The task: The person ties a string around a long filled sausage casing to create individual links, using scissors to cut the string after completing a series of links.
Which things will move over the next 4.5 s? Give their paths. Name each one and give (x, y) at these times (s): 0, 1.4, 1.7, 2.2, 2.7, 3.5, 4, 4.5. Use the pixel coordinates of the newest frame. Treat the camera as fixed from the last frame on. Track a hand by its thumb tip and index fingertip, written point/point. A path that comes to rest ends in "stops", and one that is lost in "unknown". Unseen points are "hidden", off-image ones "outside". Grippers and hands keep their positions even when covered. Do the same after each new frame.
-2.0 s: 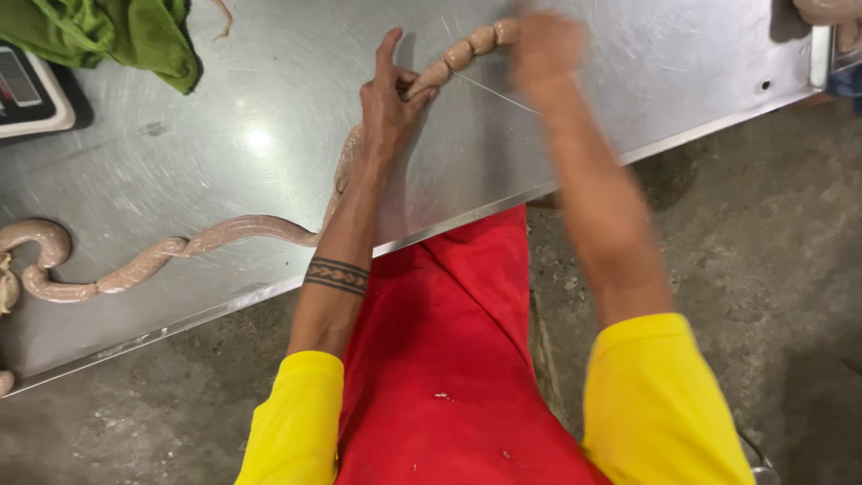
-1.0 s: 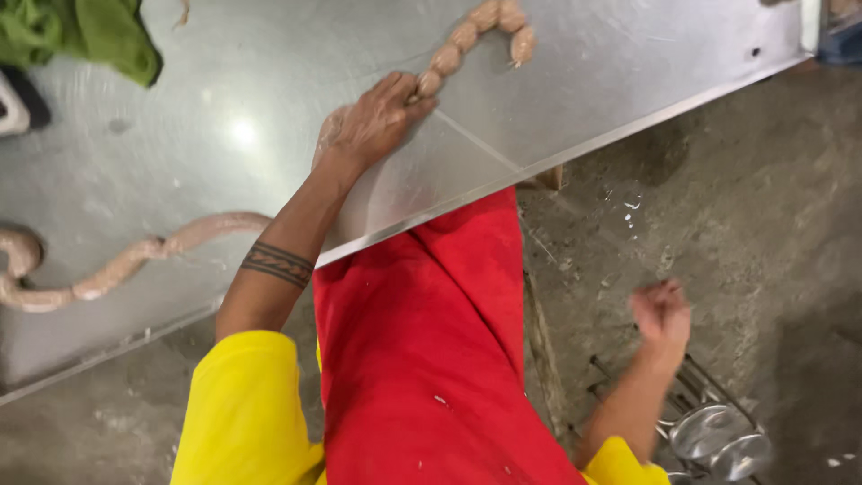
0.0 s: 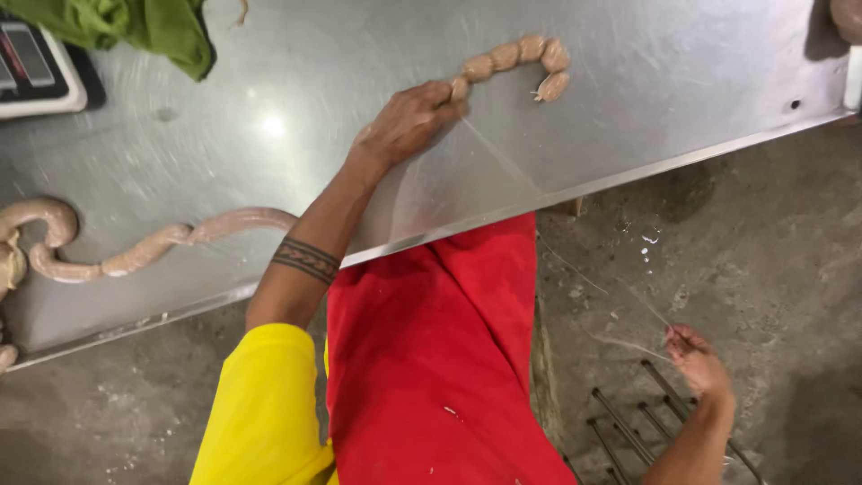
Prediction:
long filled sausage casing: (364, 139) (357, 133) (374, 143) (294, 216) (364, 147) (346, 170) (323, 210) (327, 155)
thin white string: (552, 205) (587, 111) (488, 93) (517, 224) (526, 143) (521, 244) (437, 183) (437, 183)
left hand: (458, 122)/(470, 115) (426, 94)/(433, 33) (435, 50)/(421, 25) (436, 64)/(426, 39) (426, 92)/(413, 85) (428, 87)/(417, 69) (246, 265)/(239, 263) (160, 227)/(171, 267)
right hand: (636, 307)/(629, 302) (766, 161)/(773, 132) (511, 36)/(512, 27) (641, 349)/(628, 340) (589, 96)/(618, 72) (632, 334)/(624, 337) (618, 147)/(627, 138) outside

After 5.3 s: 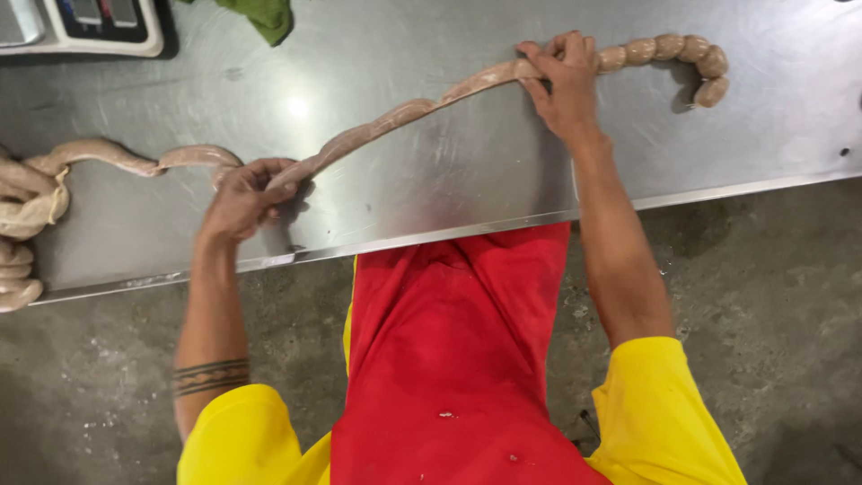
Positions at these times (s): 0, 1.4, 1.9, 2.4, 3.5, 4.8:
long filled sausage casing: (377, 127) (397, 128) (401, 120) (429, 113) (424, 125) (398, 138)
thin white string: (575, 182) (575, 182) (575, 182) (621, 149) (644, 152) (623, 108)
left hand: (287, 184)/(293, 167) (310, 227)/(302, 214) (293, 214)/(292, 212) (358, 188)/(353, 151) (541, 93)/(559, 26) (513, 95)/(520, 36)
right hand: (517, 81)/(517, 50) (347, 189)/(342, 135) (333, 164)/(325, 113) (598, 179)/(623, 177) (748, 97)/(754, 75) (556, 77)/(560, 59)

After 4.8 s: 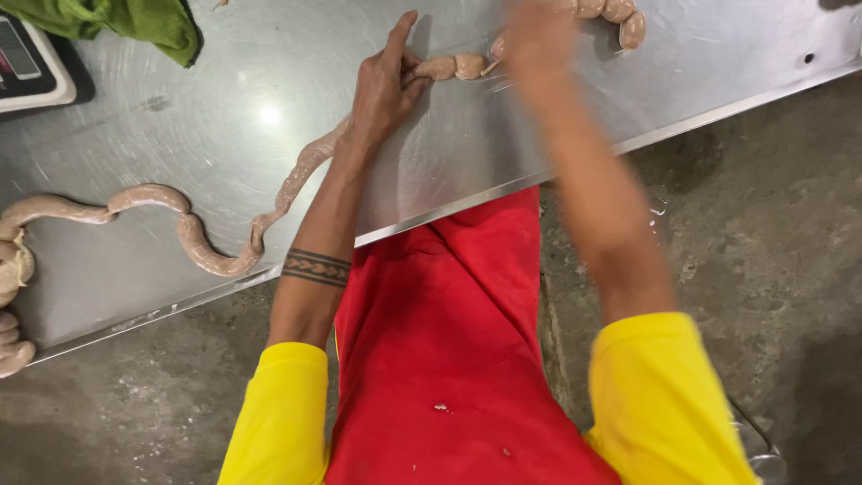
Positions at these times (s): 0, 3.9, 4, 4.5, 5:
long filled sausage casing: (317, 152) (300, 188) (273, 218) (292, 190) (280, 210)
thin white string: (501, 88) (505, 216) (520, 242) (510, 99) (494, 195)
left hand: (429, 79)/(415, 15) (370, 91)/(362, 73) (388, 116)/(397, 107) (365, 119)/(320, 68) (333, 94)/(320, 78)
right hand: (476, 48)/(475, 27) (651, 359)/(636, 348) (632, 371)/(626, 367) (630, 20)/outside (660, 314)/(652, 307)

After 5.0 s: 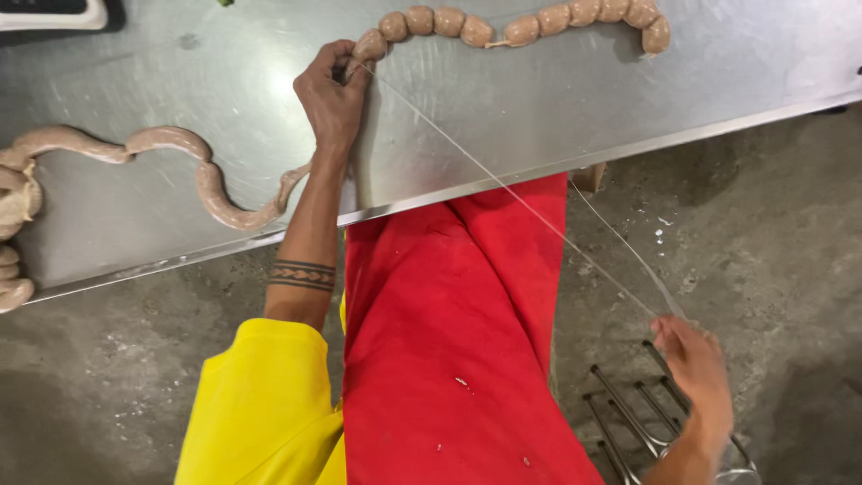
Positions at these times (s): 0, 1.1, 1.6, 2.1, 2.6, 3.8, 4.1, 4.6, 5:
long filled sausage casing: (294, 176) (295, 182) (368, 90) (286, 183) (262, 181) (257, 164) (280, 151) (307, 146) (272, 190)
thin white string: (509, 191) (436, 184) (508, 220) (440, 83) (519, 226) (454, 170) (503, 189) (532, 212) (565, 110)
left hand: (366, 61)/(354, 42) (359, 96)/(344, 81) (369, 114)/(378, 109) (367, 99)/(334, 40) (371, 125)/(374, 120) (341, 108)/(307, 90) (350, 60)/(335, 69) (364, 55)/(351, 71) (362, 93)/(354, 75)
right hand: (662, 328)/(655, 321) (491, 272)/(494, 207) (667, 354)/(665, 349) (486, 30)/outside (643, 344)/(638, 326) (545, 233)/(554, 193) (583, 339)/(580, 317) (668, 339)/(661, 335) (744, 157)/(770, 130)

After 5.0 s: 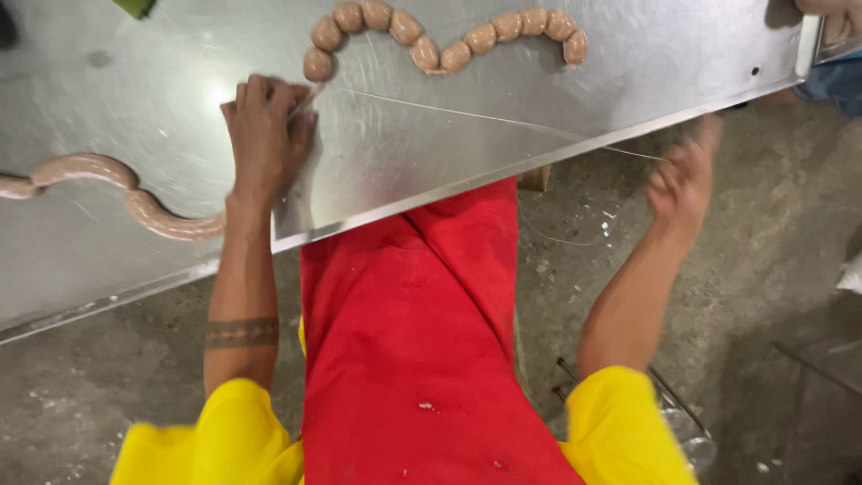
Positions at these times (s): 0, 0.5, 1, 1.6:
long filled sausage casing: (222, 222) (289, 181) (187, 234) (232, 94)
thin white string: (512, 121) (439, 205) (465, 249) (481, 294)
left hand: (309, 118)/(299, 101) (266, 154)/(260, 147) (226, 99)/(247, 114) (272, 134)/(254, 118)
right hand: (674, 157)/(694, 131) (316, 216)/(282, 166) (582, 332)/(571, 323) (643, 270)/(647, 263)

